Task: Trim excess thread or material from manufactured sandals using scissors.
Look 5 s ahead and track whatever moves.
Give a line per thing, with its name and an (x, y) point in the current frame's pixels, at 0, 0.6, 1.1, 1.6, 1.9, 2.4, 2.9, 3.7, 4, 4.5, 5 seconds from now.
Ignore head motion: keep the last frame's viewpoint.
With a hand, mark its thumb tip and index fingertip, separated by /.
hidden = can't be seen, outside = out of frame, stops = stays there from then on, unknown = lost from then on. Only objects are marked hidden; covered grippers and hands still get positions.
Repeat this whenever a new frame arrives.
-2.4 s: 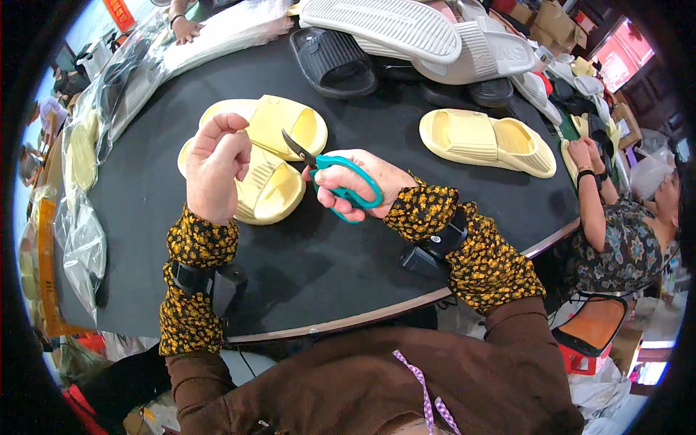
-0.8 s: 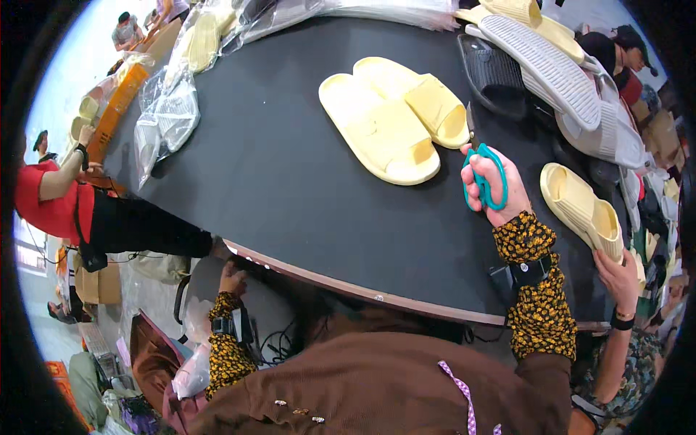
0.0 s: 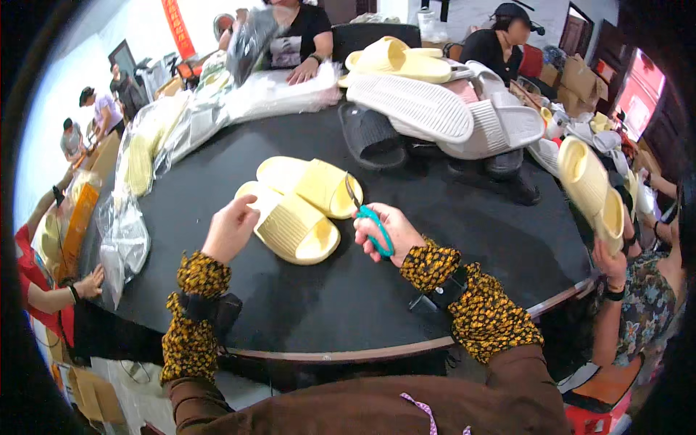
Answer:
teal-handled scissors: (368, 221) (369, 212) (367, 214) (358, 225) (356, 225) (356, 222) (359, 218) (363, 210) (364, 203) (366, 201) (369, 196)
yellow ribbed slide sandal: (287, 223) (295, 227) (305, 211) (298, 191) (300, 187) (307, 190) (311, 194) (314, 201) (316, 204) stops
yellow ribbed slide sandal: (312, 185) (315, 181) (280, 171) (264, 157) (266, 152) (275, 149) (281, 149) (291, 153) (297, 153) (305, 152) (308, 151)
left hand: (257, 212)/(255, 199) (288, 196)/(298, 188) (292, 205)/(289, 180) (275, 192)/(265, 167) (274, 192)/(263, 164) (281, 200)/(272, 165) (287, 204)/(278, 167) (296, 211)/(288, 173) (299, 217)/(294, 175) (301, 223)/(299, 177) (301, 223)/(300, 180)
right hand: (357, 222)/(356, 219) (358, 217)/(355, 212) (357, 219)/(358, 208) (351, 236)/(355, 214) (354, 235)/(357, 214) (356, 228)/(359, 212) (357, 225)/(361, 205) (358, 219)/(365, 198) (360, 214)/(371, 190) (361, 212)/(371, 187) (360, 205)/(368, 182)

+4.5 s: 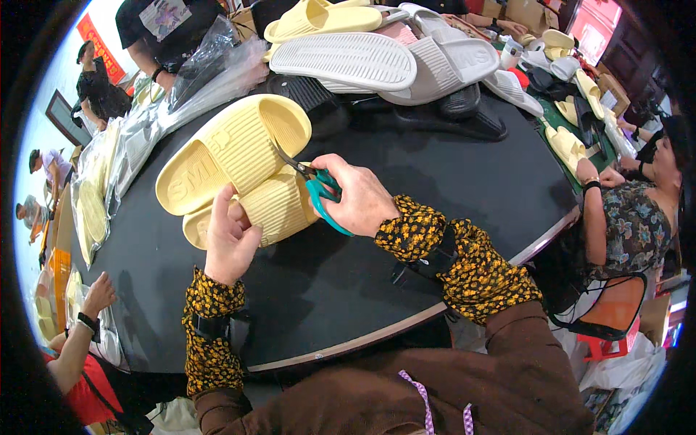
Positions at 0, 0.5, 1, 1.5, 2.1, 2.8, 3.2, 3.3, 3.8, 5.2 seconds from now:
teal-handled scissors: (315, 185) (318, 179) (318, 173) (320, 169) (320, 169) (320, 169) (318, 171) (318, 172) (317, 173) (363, 140)
yellow ribbed slide sandal: (261, 212) (262, 210) (261, 210) (261, 211) (262, 212) (261, 211) (261, 211) (260, 210) (260, 209) (277, 232)
yellow ribbed slide sandal: (233, 152) (236, 150) (237, 149) (239, 149) (239, 150) (238, 149) (238, 149) (238, 149) (237, 149) (274, 153)
right hand: (313, 199)/(317, 168) (310, 193)/(313, 164) (311, 189)/(316, 155) (313, 185)/(320, 152) (312, 183)/(320, 151) (312, 181)/(317, 153) (311, 188)/(316, 156) (310, 187)/(315, 157) (310, 187)/(314, 156) (341, 147)/(349, 122)

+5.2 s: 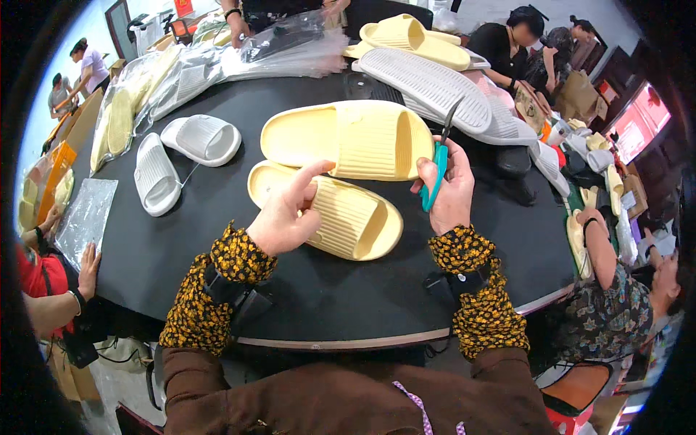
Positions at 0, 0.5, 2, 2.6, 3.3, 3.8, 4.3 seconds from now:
teal-handled scissors: (438, 161) (482, 147) (390, 187) (410, 170) (430, 160) (407, 177) (405, 145)
yellow ribbed slide sandal: (328, 212) (320, 202) (289, 243) (374, 236) (447, 209) stops
yellow ribbed slide sandal: (348, 139) (370, 115) (338, 204) (493, 206) stops
left hand: (305, 218)/(327, 167) (288, 209)/(312, 196) (251, 288)/(245, 227) (323, 233)/(348, 199) (393, 197)/(404, 186) (435, 208)/(470, 184) unknown
right hand: (420, 159)/(430, 141) (473, 142)/(483, 127) (386, 190)/(394, 169) (404, 171)/(424, 142) (421, 161)/(441, 140) (395, 182)/(403, 161) (393, 194)/(397, 172)

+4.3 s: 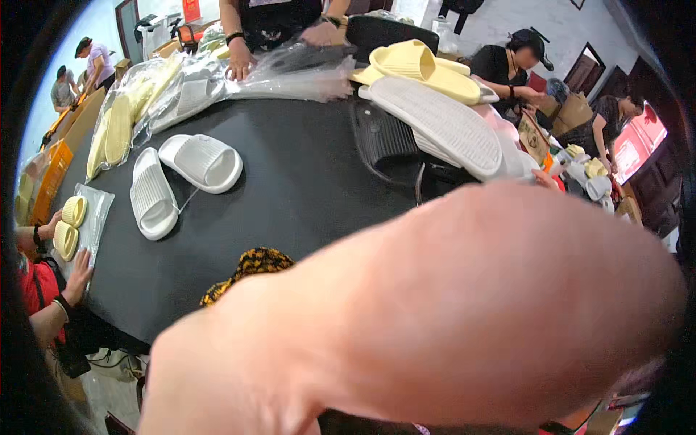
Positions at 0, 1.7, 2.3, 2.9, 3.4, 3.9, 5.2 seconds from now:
teal-handled scissors: (420, 185) (423, 230) (422, 232) (426, 227) (408, 226) (387, 225) (422, 210)
white ribbed slide sandal: (153, 195) (153, 195) (153, 195) (153, 195) (153, 195) hidden (297, 189)
white ribbed slide sandal: (201, 162) (201, 162) (201, 162) (201, 162) (201, 162) (186, 155) (356, 152)
right hand: (404, 236)/(409, 213) (411, 240)/(415, 216) (411, 240)/(416, 216) (413, 234)/(418, 209) (395, 237)/(403, 214) (376, 230)/(389, 208) (408, 217)/(418, 198)

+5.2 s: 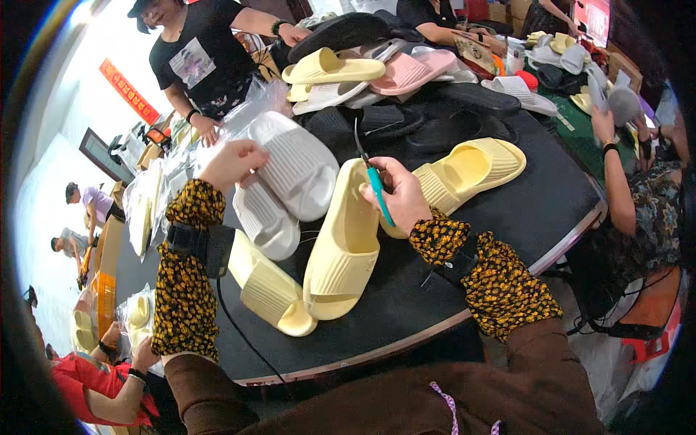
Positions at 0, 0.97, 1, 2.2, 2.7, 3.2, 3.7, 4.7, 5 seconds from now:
teal-handled scissors: (373, 176) (358, 195) (359, 195) (351, 206) (353, 204) (352, 202) (357, 211) (360, 203) (360, 204)
white ribbed slide sandal: (264, 215) (411, 142) stops
white ribbed slide sandal: (294, 163) (441, 93) stops
yellow slide sandal with bear emblem: (270, 285) (270, 285) (270, 285) (270, 285) (270, 285) (270, 285) (270, 285) (294, 265) (305, 254)
left hand: (266, 154)/(263, 162) (359, 95)/(356, 78) (342, 113)/(341, 97) outside outside/(271, 433) outside outside (291, 253)/(296, 230) (316, 257)/(326, 235)
right hand: (361, 189)/(367, 168) (350, 203)/(352, 188) (349, 203)/(351, 187) (347, 210)/(347, 188) (346, 214)/(349, 191) (346, 213)/(349, 190) (349, 216)/(350, 194) stops

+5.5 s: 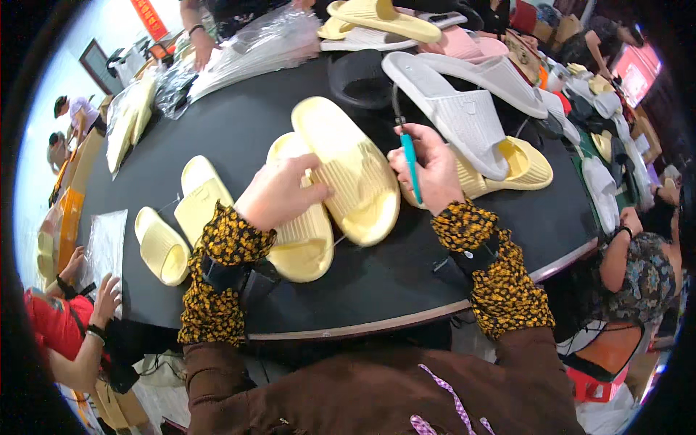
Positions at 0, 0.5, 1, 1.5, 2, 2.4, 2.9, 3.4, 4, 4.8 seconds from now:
teal-handled scissors: (407, 147) (384, 168) (379, 184) (375, 192) (375, 194) (373, 197) (378, 185) stops
yellow slide sandal with bear emblem: (346, 170) (296, 105) (278, 98) (292, 108) (302, 114) (300, 115) (286, 104) (282, 104) (287, 101) (281, 98)
yellow slide sandal with bear emblem: (298, 212) (302, 176) (282, 171) (282, 176) (286, 179) (285, 180) (284, 174) (287, 166) (297, 163) (295, 154)
left hand: (326, 189)/(315, 172) (278, 144)/(281, 129) (266, 141)/(263, 124) (270, 147)/(269, 127) (276, 151)/(276, 129) (275, 151)/(277, 130) (264, 141)/(264, 125) (264, 140)/(262, 122) (274, 145)/(273, 125) (264, 141)/(264, 119)
right hand: (391, 156)/(398, 134) (372, 182)/(376, 155) (372, 199)/(370, 171) (371, 202)/(367, 180) (373, 202)/(369, 183) (371, 204)/(366, 185) (376, 198)/(372, 175) (376, 194)/(375, 170) stops

